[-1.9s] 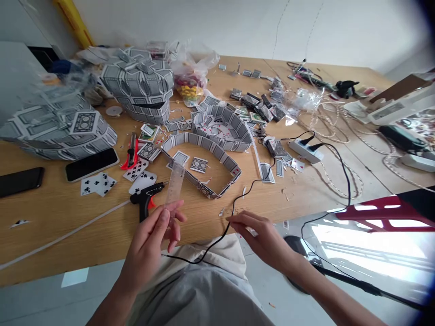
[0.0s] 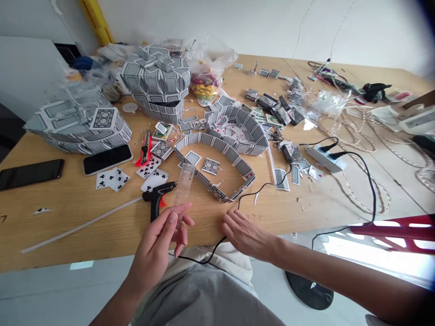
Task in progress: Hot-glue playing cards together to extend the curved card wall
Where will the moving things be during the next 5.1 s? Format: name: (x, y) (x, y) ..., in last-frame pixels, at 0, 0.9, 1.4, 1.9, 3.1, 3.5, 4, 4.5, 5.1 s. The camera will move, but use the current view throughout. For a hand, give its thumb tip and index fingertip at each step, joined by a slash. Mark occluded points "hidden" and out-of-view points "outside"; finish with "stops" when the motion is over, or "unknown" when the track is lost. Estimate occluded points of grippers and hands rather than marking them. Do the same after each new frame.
clear plastic ruler: (183, 191) (190, 196) (192, 196) (198, 197) (224, 222) (229, 227) (233, 227) (226, 221) (222, 221)
left hand: (177, 212)/(188, 205) (183, 217)/(194, 209) (184, 217)/(196, 210) (190, 215)/(200, 208) (217, 236)/(212, 248) (219, 245)/(208, 261) (216, 242)/(204, 260) (204, 238)/(199, 253) (193, 232)/(189, 237)
right hand: (225, 231)/(227, 238) (228, 226)/(224, 232) (248, 217)/(248, 225) (318, 267)/(325, 271) (226, 255)/(240, 252) (233, 217)/(250, 235) (234, 222)/(247, 246) (236, 216)/(240, 230) (252, 212)/(250, 219)

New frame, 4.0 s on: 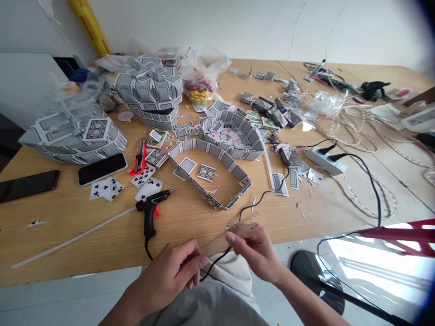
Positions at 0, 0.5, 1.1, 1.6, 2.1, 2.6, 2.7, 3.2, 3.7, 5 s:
clear plastic ruler: (223, 241) (216, 235) (214, 234) (299, 170) (273, 166) (258, 170) (257, 172) (257, 173) (257, 173) hidden
king playing card with patterned back: (97, 129) (97, 129) (97, 129) (97, 129) (97, 129) (97, 129) (97, 129) (97, 131) (82, 107) (184, 114)
left hand: (209, 256)/(197, 275) (197, 251)/(193, 267) (187, 243)/(184, 249) (189, 244)/(183, 258) (183, 244)/(174, 261) (107, 159)/(111, 156) (101, 147)/(102, 140) (99, 141)/(98, 135) (72, 111)/(67, 109) (192, 141)/(190, 120)
right hand: (227, 235)/(242, 259) (230, 227)/(235, 241) (247, 222)/(246, 228) (316, 189)/(322, 187) (266, 185)/(268, 180) (256, 177)/(258, 172) (256, 178)/(257, 173) (257, 179)/(255, 178) (270, 171)/(267, 170) (191, 134)/(183, 99)

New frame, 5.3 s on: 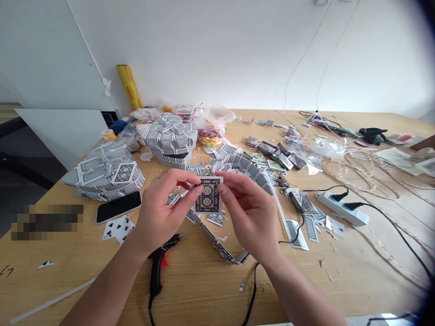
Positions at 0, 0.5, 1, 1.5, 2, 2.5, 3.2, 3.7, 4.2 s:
left hand: (200, 191)/(200, 184) (203, 197)/(209, 182) (203, 200)/(211, 187) (203, 199)/(213, 188) (202, 200)/(212, 191) (202, 200)/(211, 193) (203, 199)/(207, 185) (205, 199)/(206, 192) (205, 196)/(202, 193)
right hand: (220, 189)/(216, 173) (213, 198)/(212, 179) (216, 200)/(214, 185) (219, 200)/(214, 187) (219, 200)/(213, 191) (220, 200)/(211, 194) (223, 195)/(215, 191) (220, 197)/(215, 194) (212, 194)/(210, 191)

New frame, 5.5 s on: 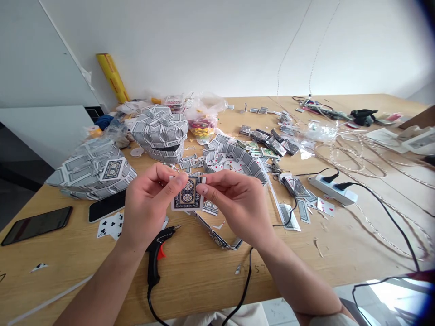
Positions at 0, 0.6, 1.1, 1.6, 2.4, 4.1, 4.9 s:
king playing card with patterned back: (187, 193) (192, 199) (195, 210) (199, 208) (210, 305) (191, 285) (193, 246)
curved playing-card wall: (217, 225) (217, 225) (217, 225) (217, 225) (217, 225) (217, 225) (206, 221)
left hand: (185, 175)/(177, 185) (191, 184)/(191, 191) (194, 189)/(191, 199) (190, 195)/(188, 205) (200, 283)/(197, 301) (203, 299)/(189, 263) (203, 257)/(190, 235)
right hand: (194, 189)/(198, 187) (197, 188)/(200, 191) (197, 194)/(206, 208) (197, 215)/(201, 213) (214, 303)/(216, 310) (202, 279)/(200, 276) (216, 223)/(218, 226)

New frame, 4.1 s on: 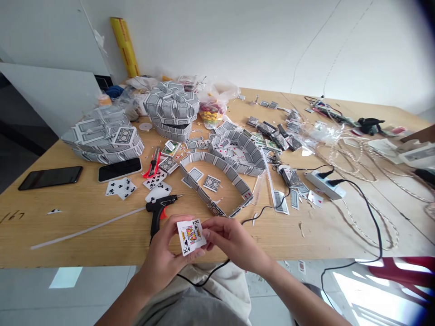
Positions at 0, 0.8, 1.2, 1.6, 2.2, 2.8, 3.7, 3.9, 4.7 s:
king playing card with patterned back: (191, 235) (194, 210) (200, 201) (201, 202) (201, 202) (199, 204) (199, 209) (204, 212) (208, 207)
curved playing-card wall: (217, 182) (210, 185) (210, 186) (211, 186) (209, 185) (207, 188) (215, 192) (218, 191) (229, 187)
left hand: (200, 246)/(190, 221) (202, 219)/(193, 201) (206, 210)/(199, 194) (207, 212)/(199, 196) (207, 212)/(199, 195) (209, 208)/(197, 197) (203, 212)/(203, 192) (202, 205)/(207, 194) (203, 201)/(206, 192)
right hand: (202, 230)/(199, 232) (217, 193)/(218, 197) (220, 191)/(221, 195) (219, 192)/(221, 195) (218, 195)/(219, 197) (215, 198)/(214, 200) (221, 228)/(218, 215) (228, 229)/(222, 224) (209, 219)/(211, 213)

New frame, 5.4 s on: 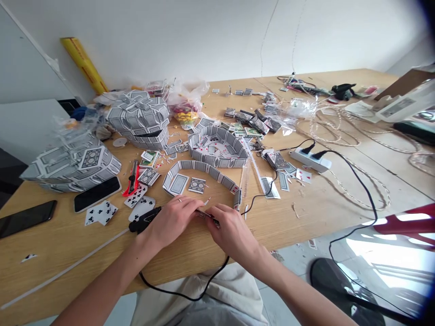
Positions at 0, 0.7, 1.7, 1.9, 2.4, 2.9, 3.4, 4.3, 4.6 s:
king playing card with patterned back: (204, 214) (203, 213) (204, 211) (205, 211) (205, 211) (204, 212) (204, 213) (194, 209) (195, 209)
left hand: (197, 210)/(205, 208) (198, 210)/(203, 212) (199, 210)/(205, 206) (199, 209)/(206, 205) (200, 210)/(205, 206) (201, 210)/(204, 208) (202, 211)/(205, 209) (191, 208)/(197, 198) (182, 202)/(184, 207)
right hand: (211, 217)/(205, 221) (210, 213)/(206, 219) (208, 215)/(205, 212) (208, 214)/(205, 212) (208, 214)/(206, 211) (208, 214)/(207, 217) stops

